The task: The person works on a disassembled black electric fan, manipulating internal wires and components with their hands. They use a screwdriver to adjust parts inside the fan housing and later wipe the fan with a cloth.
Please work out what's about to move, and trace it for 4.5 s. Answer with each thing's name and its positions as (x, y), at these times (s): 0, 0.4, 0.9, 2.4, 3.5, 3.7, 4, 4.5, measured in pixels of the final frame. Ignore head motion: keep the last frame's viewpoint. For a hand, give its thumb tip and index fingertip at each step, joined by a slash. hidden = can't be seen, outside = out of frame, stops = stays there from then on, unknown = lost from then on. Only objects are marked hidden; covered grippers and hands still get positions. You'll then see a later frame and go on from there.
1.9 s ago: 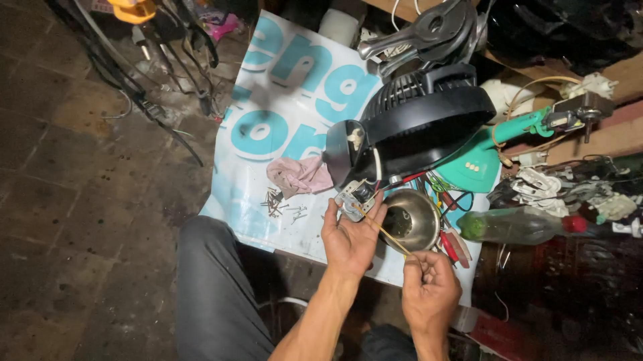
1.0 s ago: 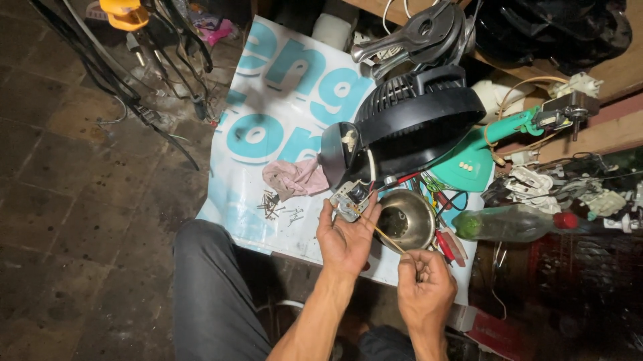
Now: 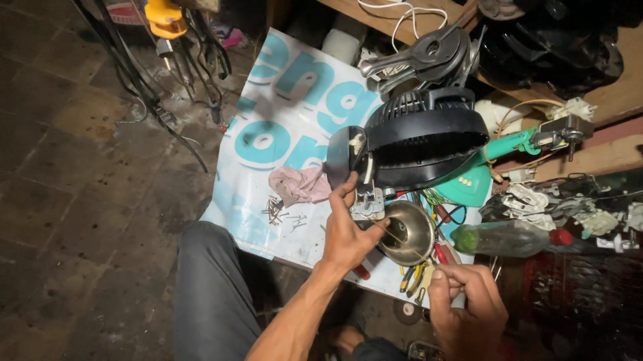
small metal fan motor: (368, 204) (370, 208) stops
thin wooden stick: (407, 248) (409, 242) (414, 243) (408, 221) stops
left hand: (389, 222)/(356, 184) (386, 230)/(362, 188) (382, 233)/(368, 193) (383, 233)/(373, 197) (384, 231)/(366, 191) stops
right hand: (442, 274)/(437, 273) (444, 266)/(441, 265) (452, 272)/(449, 269) (421, 228)/(422, 222) (420, 224)/(419, 218) stops

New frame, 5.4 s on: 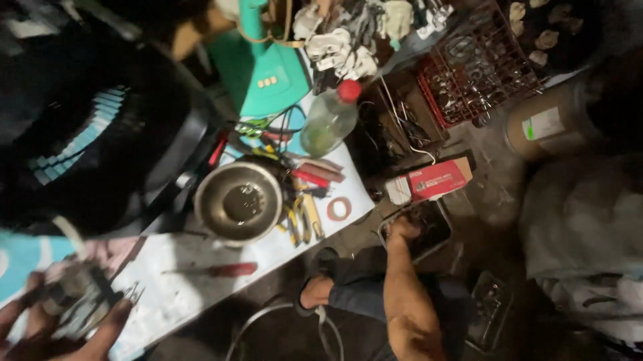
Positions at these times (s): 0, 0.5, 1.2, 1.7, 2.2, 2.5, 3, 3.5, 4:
small metal fan motor: (72, 299) (80, 300) (54, 340) (45, 353) (37, 353) outside outside outside outside
left hand: (135, 287)/(36, 284) (144, 283)/(35, 290) (87, 353)/outside outside outside outside outside outside outside
right hand: (419, 229)/(413, 218) (417, 207)/(402, 195) outside/(29, 346) (35, 340)/(40, 323) (22, 348)/(1, 306) (21, 351)/(28, 296) (12, 353)/outside (4, 331)/(7, 323) (24, 293)/(40, 290)

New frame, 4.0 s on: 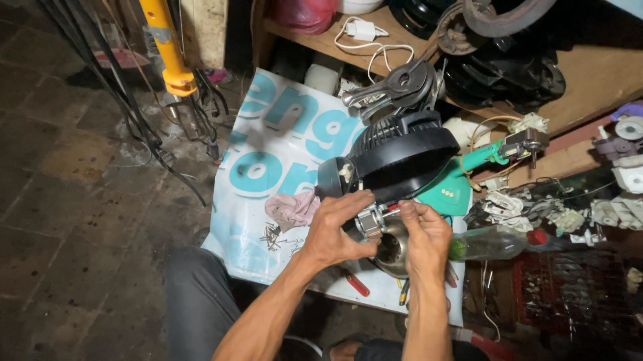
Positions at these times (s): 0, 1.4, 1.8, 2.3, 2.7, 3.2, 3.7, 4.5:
small metal fan motor: (370, 221) (374, 218) (374, 219) (375, 215) (378, 217) (381, 211) (373, 203) (326, 196)
left hand: (379, 238)/(374, 198) (380, 240)/(376, 196) (380, 241)/(378, 196) (380, 243)/(376, 198) (379, 240)/(383, 198) (384, 234)/(389, 192) (377, 227)/(377, 185) (312, 198)/(321, 202)
right hand: (408, 200)/(403, 203) (407, 205)/(408, 197) (415, 202)/(408, 207) (421, 207)/(412, 198) (416, 207)/(412, 197) (434, 206)/(412, 195) (419, 200)/(409, 205) (367, 312)/(366, 318)

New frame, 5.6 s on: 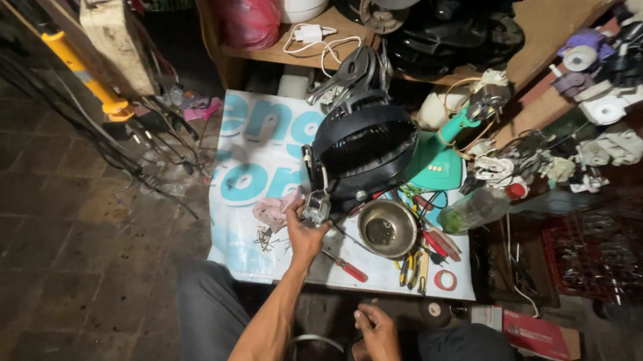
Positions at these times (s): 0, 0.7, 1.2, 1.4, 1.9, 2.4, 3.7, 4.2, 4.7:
small metal fan motor: (316, 209) (316, 207) (327, 204) (331, 203) (328, 201) (333, 226) (328, 214) stops
left hand: (330, 220)/(304, 201) (331, 218)/(301, 207) (334, 221)/(308, 211) (335, 218)/(310, 209) (336, 195)/(308, 204) (326, 214)/(325, 214) (310, 198)/(317, 206) (297, 270)/(316, 264) (222, 282)/(235, 268)
right hand: (358, 312)/(358, 306) (360, 315)/(361, 309) (356, 312)/(356, 308) (354, 313)/(355, 308) (353, 311)/(354, 307) (355, 309)/(355, 305) (354, 303)/(358, 320) (284, 311)/(288, 266) (315, 303)/(315, 294)

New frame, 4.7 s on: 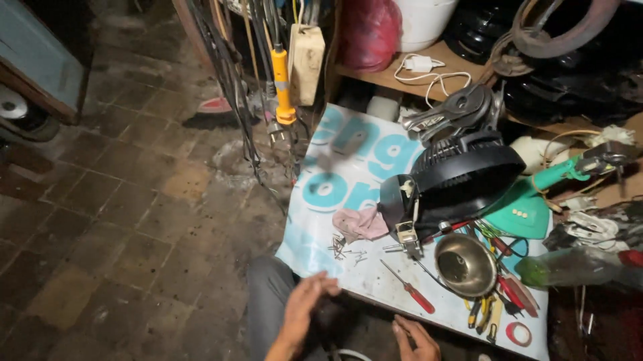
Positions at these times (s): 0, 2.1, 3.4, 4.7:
black power cord with plug: hidden (406, 156) (516, 230) (501, 264)
left hand: (319, 285)/(328, 274) (416, 156)/(413, 162) (484, 166)/(473, 123) (482, 169)/(467, 126)
right hand: (394, 326)/(394, 317) (479, 151)/(484, 138) (502, 237)/(505, 237) (504, 248)/(506, 252)

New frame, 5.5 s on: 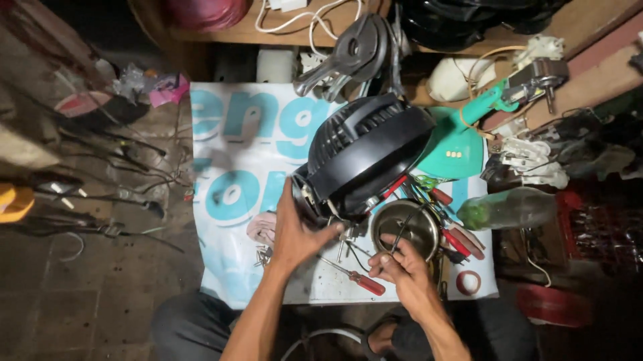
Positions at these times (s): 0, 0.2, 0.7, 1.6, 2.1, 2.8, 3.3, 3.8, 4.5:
black electric fan: (367, 155) (368, 151) (373, 142) (371, 137) (366, 149) (376, 152) (391, 162) (391, 162) (356, 171)
black power cord with plug: (393, 246) (389, 248) (411, 263) (437, 289) (554, 185) (509, 166) (497, 163) (467, 81) (220, 191)
left hand: (340, 225)/(285, 179) (341, 204)/(301, 159) (346, 191)/(312, 172) (331, 178)/(304, 156) (333, 200)/(288, 148) (389, 170)/(390, 176) (497, 85)/(504, 116) outside (182, 154)/(217, 124)
right hand: (383, 254)/(381, 239) (380, 257)/(377, 241) (413, 259)/(401, 230) (427, 317)/(421, 257) (589, 154)/(584, 147) (595, 103)/(573, 107) (483, 187)/(476, 187) (522, 144)/(521, 152) (391, 164)/(365, 102)

